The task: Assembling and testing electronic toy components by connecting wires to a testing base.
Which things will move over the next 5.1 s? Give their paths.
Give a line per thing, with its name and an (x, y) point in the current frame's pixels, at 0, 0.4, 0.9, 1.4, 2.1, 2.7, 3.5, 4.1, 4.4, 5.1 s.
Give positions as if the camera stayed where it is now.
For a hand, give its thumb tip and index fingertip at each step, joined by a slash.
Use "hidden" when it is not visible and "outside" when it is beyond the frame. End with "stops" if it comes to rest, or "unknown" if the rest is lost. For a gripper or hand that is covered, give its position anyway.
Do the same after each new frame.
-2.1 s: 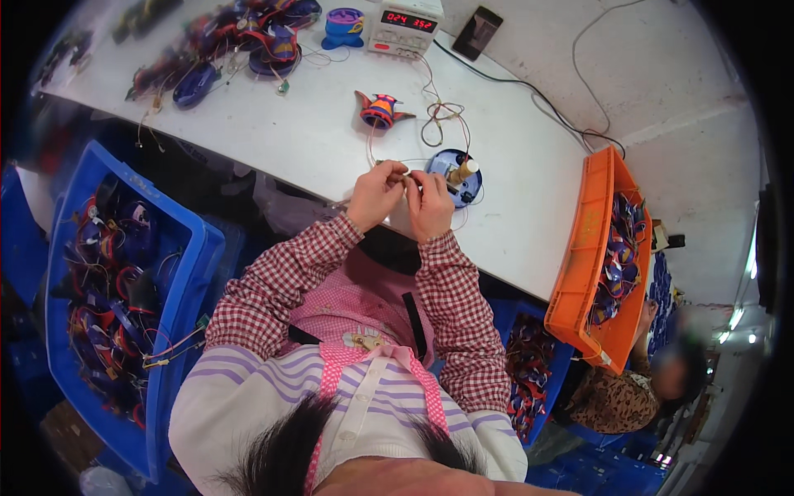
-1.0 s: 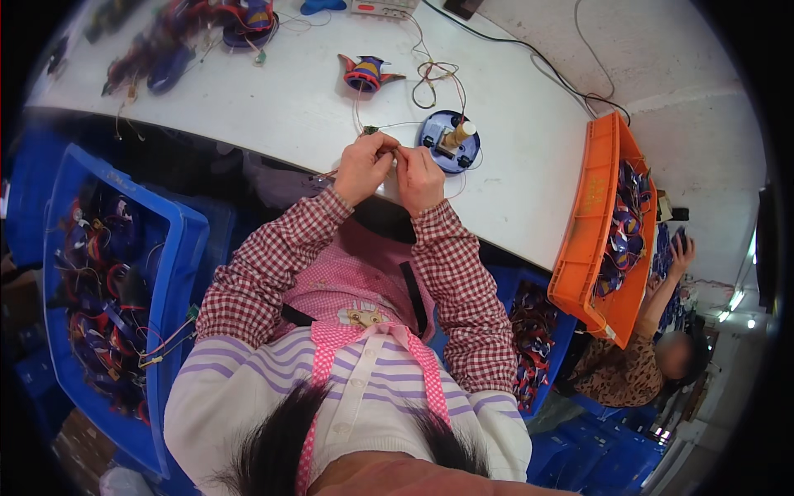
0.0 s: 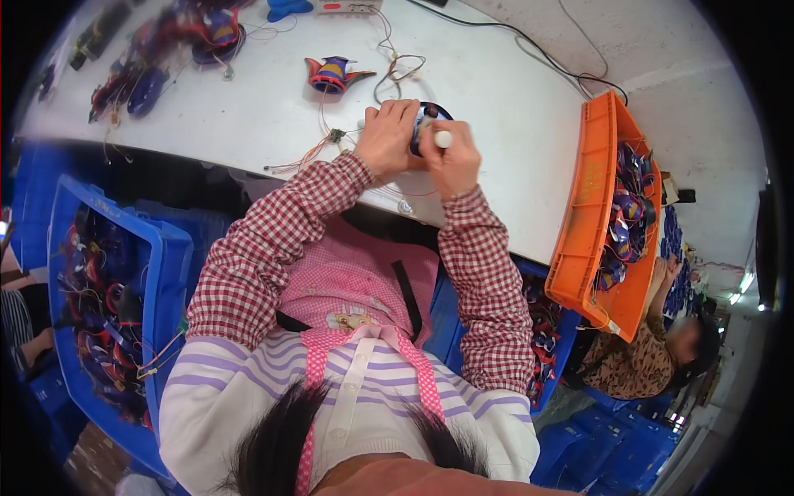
purple toy shell with red wings: (331, 74) (334, 67) (324, 63) (435, 120) outside hidden hidden hidden hidden hidden
round purple toy base: (426, 126) (428, 134) (428, 134) (432, 149) hidden hidden hidden hidden hidden hidden
wired test plug with tan handle: (438, 138) (486, 131) stops
left hand: (426, 161)/(418, 100) (357, 73)/(301, 48) (341, 75)/(328, 67) (426, 148)/(407, 115) outside outside (95, 360)/(94, 353) (87, 317)/(78, 314) (98, 313)/(85, 306) (115, 343)/(93, 320)
right hand: (424, 131)/(433, 123) (482, 114)/(495, 120) (356, 131)/(360, 125) (449, 136)/(461, 119) (407, 145)/(410, 126) (419, 203)/(417, 197) (245, 217)/(233, 204) (103, 317)/(99, 308) (81, 293)/(74, 283) (108, 301)/(101, 287)

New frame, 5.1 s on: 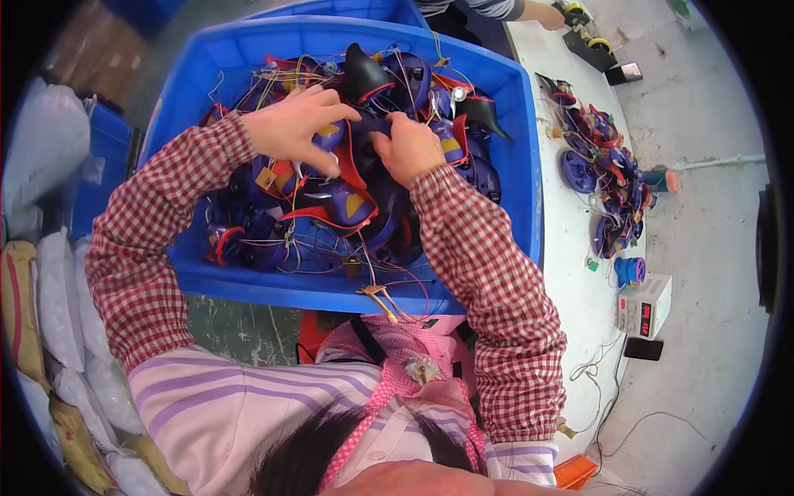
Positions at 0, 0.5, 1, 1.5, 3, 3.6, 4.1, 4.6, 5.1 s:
wired test plug with tan handle: (564, 428) (564, 428) (564, 428) (564, 428) (561, 422) (553, 424) (543, 423) (546, 422) (557, 429)
purple toy shell with red wings: (325, 139) (289, 23) (551, 271) (604, 367) (576, 322) (584, 329) stops
round purple toy base: (371, 133) (506, 53) (709, 342) (553, 387) (528, 407) (535, 408) (538, 412) (540, 416) (565, 429)
small round wired speaker: hidden hidden (554, 152) hidden (561, 384) stops
left hand: (325, 156)/(354, 116) (294, 35)/outside outside (607, 344)/(609, 340) (578, 300)/(579, 315) (543, 395)/(548, 383) (541, 393)/(544, 387) (542, 393)/(547, 387) (547, 355)/(557, 350)
right hand: (377, 139)/(390, 124) (558, 75)/(553, 65) (719, 349)/(718, 334) (561, 413)/(560, 408) (562, 417)/(567, 420) (551, 421)/(556, 423) (537, 418)/(546, 420) (541, 415)/(546, 415) (541, 426)/(551, 429)

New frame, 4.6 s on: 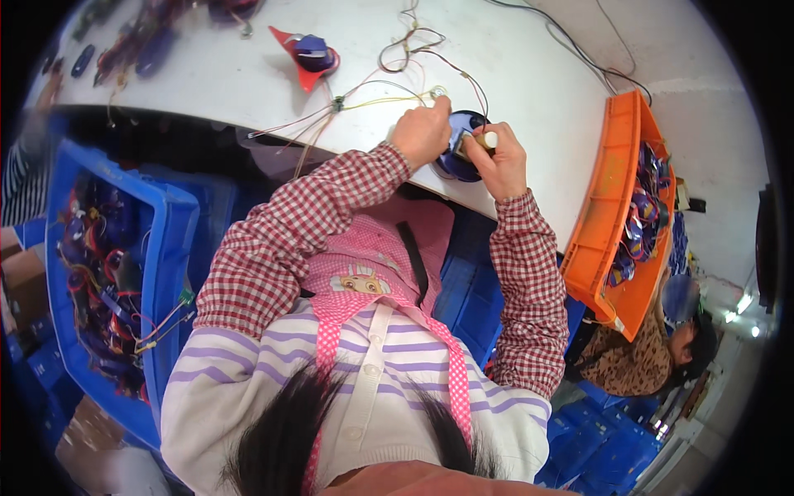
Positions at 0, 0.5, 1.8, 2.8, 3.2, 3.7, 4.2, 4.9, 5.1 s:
small round wired speaker: (438, 93) (438, 93) hidden (392, 138) (388, 137) (411, 130) (424, 110) (385, 142) (374, 152)
small green and tan circuit board: hidden hidden hidden hidden hidden (299, 190) (327, 201) (347, 163) (355, 155)
left hand: (441, 123)/(438, 111) (332, 119)/(326, 104) (346, 103)/(339, 97) (334, 105)/(333, 96) (315, 116)/(314, 101) (298, 199)/(298, 174) (317, 195)/(329, 182) (340, 159)/(343, 149) (353, 154)/(353, 143)
right hand: (468, 140)/(473, 133) (461, 161)/(478, 146) (439, 97)/(441, 92) (390, 140)/(389, 128) (388, 142)/(386, 131) (402, 126)/(401, 123) (414, 108)/(414, 103) (381, 146)/(380, 133) (372, 158)/(372, 146)

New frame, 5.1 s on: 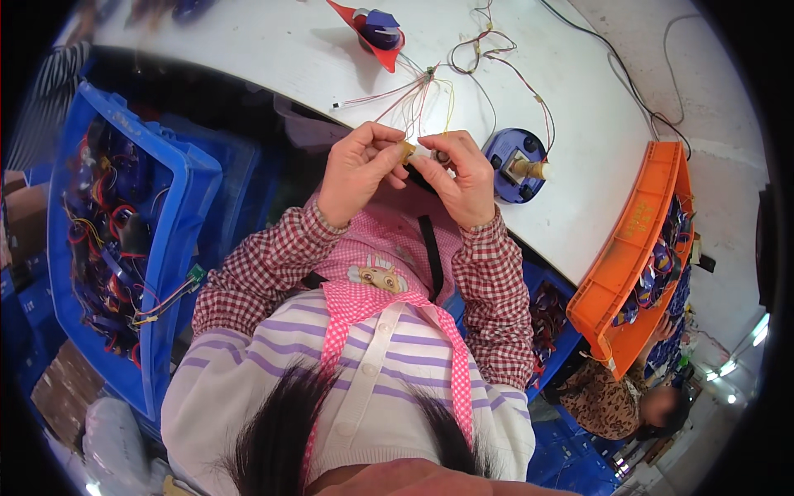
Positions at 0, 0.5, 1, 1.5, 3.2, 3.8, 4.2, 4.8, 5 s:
small round wired speaker: (426, 153) hidden hidden hidden (454, 148) (433, 143) (429, 144) hidden hidden
small green and tan circuit board: (406, 151) (421, 154) (418, 161) (415, 160) (391, 151) (390, 136) (392, 129) (395, 140) (395, 146)
left hand: (403, 149)/(404, 137) (404, 144)/(403, 120) (418, 69)/(410, 56) (413, 71)/(405, 65) (365, 159)/(368, 141) (392, 143)/(398, 126) (390, 134)/(396, 114) (386, 135)/(401, 131) (387, 137)/(403, 135)
right hand: (421, 158)/(424, 146) (430, 156)/(431, 148) (428, 160)/(427, 154) (425, 159)/(424, 153) (452, 147)/(451, 127) (442, 142)/(442, 128) (429, 144)/(432, 129) (412, 151)/(412, 136) (404, 152)/(405, 140)

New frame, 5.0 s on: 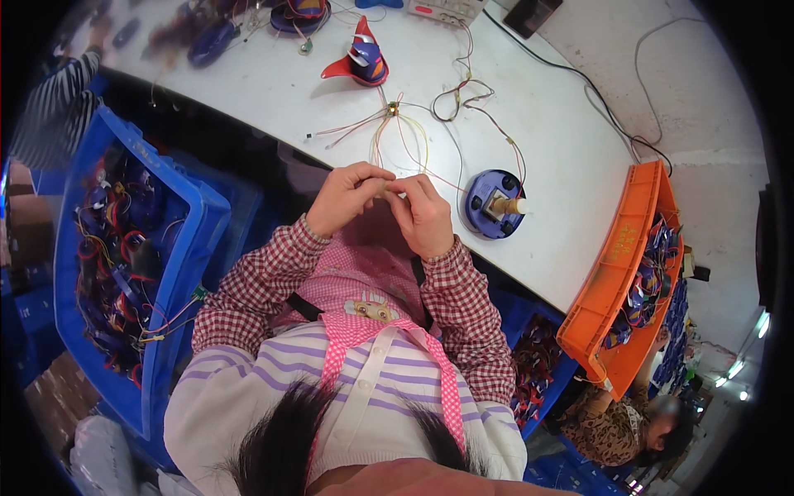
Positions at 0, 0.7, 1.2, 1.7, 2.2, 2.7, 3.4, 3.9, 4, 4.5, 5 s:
wired test plug with tan handle: (505, 205) (505, 205) (505, 205) (508, 201) (559, 183) (549, 180) stops
purple toy shell with red wings: (365, 60) (365, 60) (365, 60) (365, 60) (365, 60) (365, 52) (482, 153) (497, 159) (482, 111) outside hidden
round purple toy base: (494, 203) (494, 203) (494, 203) (498, 197) (493, 205) (493, 205) (493, 205) (489, 188) (481, 149) hidden hidden
small round wired speaker: hidden hidden hidden (417, 193) (417, 193) (417, 193) (416, 231) (446, 236) (463, 224) hidden hidden
left hand: (377, 183)/(392, 181) (378, 182)/(393, 183) (381, 185)/(390, 172) (485, 226)/(498, 163) (448, 206)/(447, 174) (377, 68)/(339, 61) (474, 170)/(472, 151) (491, 181)/(497, 158) (486, 130)/(489, 107) outside (177, 24)/(155, 40)
right hand: (393, 197)/(393, 186) (397, 197)/(395, 189) (393, 210)/(404, 192) (492, 205)/(508, 192) (559, 175)/(562, 173) (422, 113)/(425, 84) (495, 192)/(503, 188) (515, 168)/(529, 155) (514, 144)/(525, 122) (429, 173)/(440, 154) (438, 171)/(442, 160)

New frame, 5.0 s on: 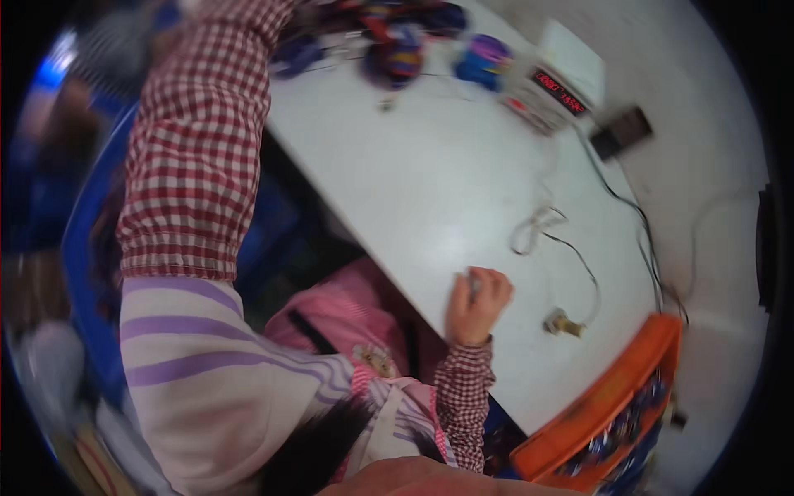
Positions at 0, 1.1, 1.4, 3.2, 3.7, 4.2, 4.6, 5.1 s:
toy shell with black wings: hidden (115, 218) (118, 213) hidden (427, 156) (425, 175) (412, 155) (412, 155)
round purple toy base: hidden (115, 191) (115, 191) (284, 193) (488, 289) (505, 278) (489, 270) (493, 291)
left hand: (257, 25)/(233, 31) (82, 226)/(84, 224) (113, 217)/(106, 202) (74, 106)/(65, 96) (416, 172)/(435, 180) (429, 170)/(458, 168) (473, 250)/(461, 243) (519, 267)/(514, 264)
right hand: (461, 280)/(469, 271) (406, 258)/(418, 241) (236, 226)/(225, 206) (434, 269)/(362, 182) (492, 318)/(494, 315) (496, 297)/(492, 288) (461, 294)/(467, 282) (549, 322)/(575, 327)

